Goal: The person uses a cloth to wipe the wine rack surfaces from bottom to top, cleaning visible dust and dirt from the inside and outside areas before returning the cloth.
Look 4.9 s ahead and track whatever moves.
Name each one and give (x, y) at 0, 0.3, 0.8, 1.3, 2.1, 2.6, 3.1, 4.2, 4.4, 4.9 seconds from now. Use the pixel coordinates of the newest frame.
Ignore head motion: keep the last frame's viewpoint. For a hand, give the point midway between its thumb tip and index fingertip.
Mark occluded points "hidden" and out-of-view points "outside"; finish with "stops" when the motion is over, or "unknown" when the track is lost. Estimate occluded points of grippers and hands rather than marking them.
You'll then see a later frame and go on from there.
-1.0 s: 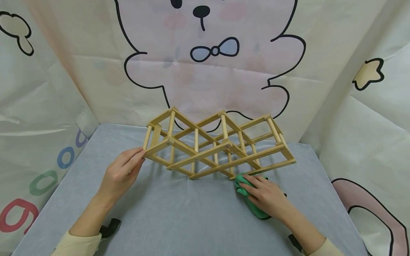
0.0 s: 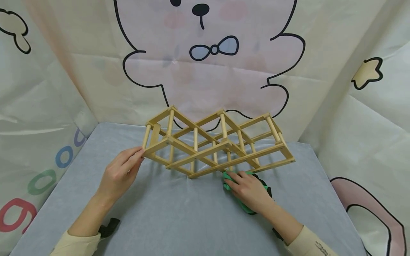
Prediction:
green cloth with black trim: (241, 191) (235, 188) (228, 185) (218, 182) (209, 181) (202, 181) (186, 178) (208, 172) (211, 174) (218, 180)
right hand: (231, 187) (225, 186) (218, 184) (207, 185) (193, 185) (187, 186) (173, 186) (197, 173) (201, 174) (208, 177)

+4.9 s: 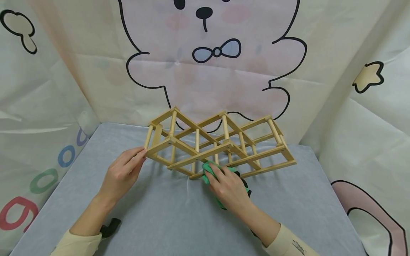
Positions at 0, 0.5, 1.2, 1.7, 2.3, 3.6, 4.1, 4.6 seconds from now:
green cloth with black trim: (219, 181) (227, 188) (236, 188) (246, 184) (256, 183) (270, 187) (289, 183) (288, 180)
right hand: (209, 178) (218, 185) (227, 183) (242, 177) (254, 176) (272, 179) (298, 173) (298, 168)

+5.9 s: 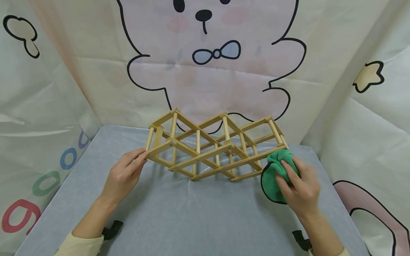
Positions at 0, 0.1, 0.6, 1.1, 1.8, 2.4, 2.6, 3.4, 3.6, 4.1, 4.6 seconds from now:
green cloth with black trim: (277, 176) (275, 176) (257, 181) (252, 182) (237, 172) (233, 170) (228, 171) (208, 178) (202, 177) (177, 166) (187, 172)
right hand: (285, 168) (281, 168) (258, 173) (250, 174) (238, 163) (233, 163) (227, 164) (203, 170) (197, 170) (171, 161) (180, 163)

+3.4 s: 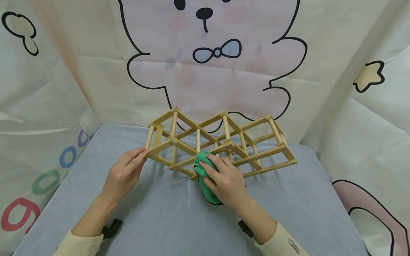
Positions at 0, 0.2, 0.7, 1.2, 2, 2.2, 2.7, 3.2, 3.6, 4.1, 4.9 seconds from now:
green cloth with black trim: (208, 177) (202, 176) (178, 165) (187, 171) (205, 178) (208, 176) (221, 171) (233, 169) (239, 171) (246, 179) (274, 174)
right hand: (203, 170) (197, 169) (171, 160) (181, 162) (200, 170) (204, 168) (219, 163) (233, 159) (239, 161) (247, 169) (276, 163)

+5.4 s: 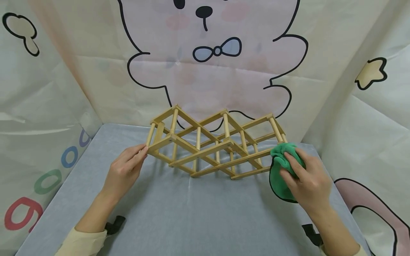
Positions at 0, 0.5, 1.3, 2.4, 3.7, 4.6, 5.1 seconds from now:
green cloth with black trim: (285, 171) (292, 177) (308, 177) (290, 134) (293, 138) (289, 116) (267, 107)
right hand: (289, 160) (295, 164) (310, 164) (289, 132) (290, 134) (288, 109) (266, 98)

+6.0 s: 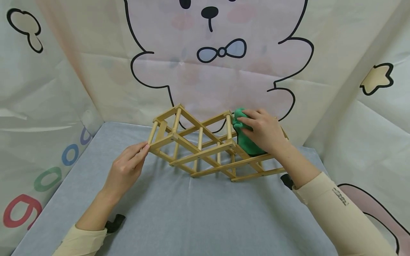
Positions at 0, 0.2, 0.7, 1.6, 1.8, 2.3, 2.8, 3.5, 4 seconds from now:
green cloth with black trim: (247, 132) (250, 134) (246, 133) (237, 107) (225, 101) (201, 112) (195, 123) (199, 128) (199, 129)
right hand: (243, 124) (246, 128) (242, 126) (232, 94) (221, 86) (196, 100) (187, 113) (192, 120) (193, 121)

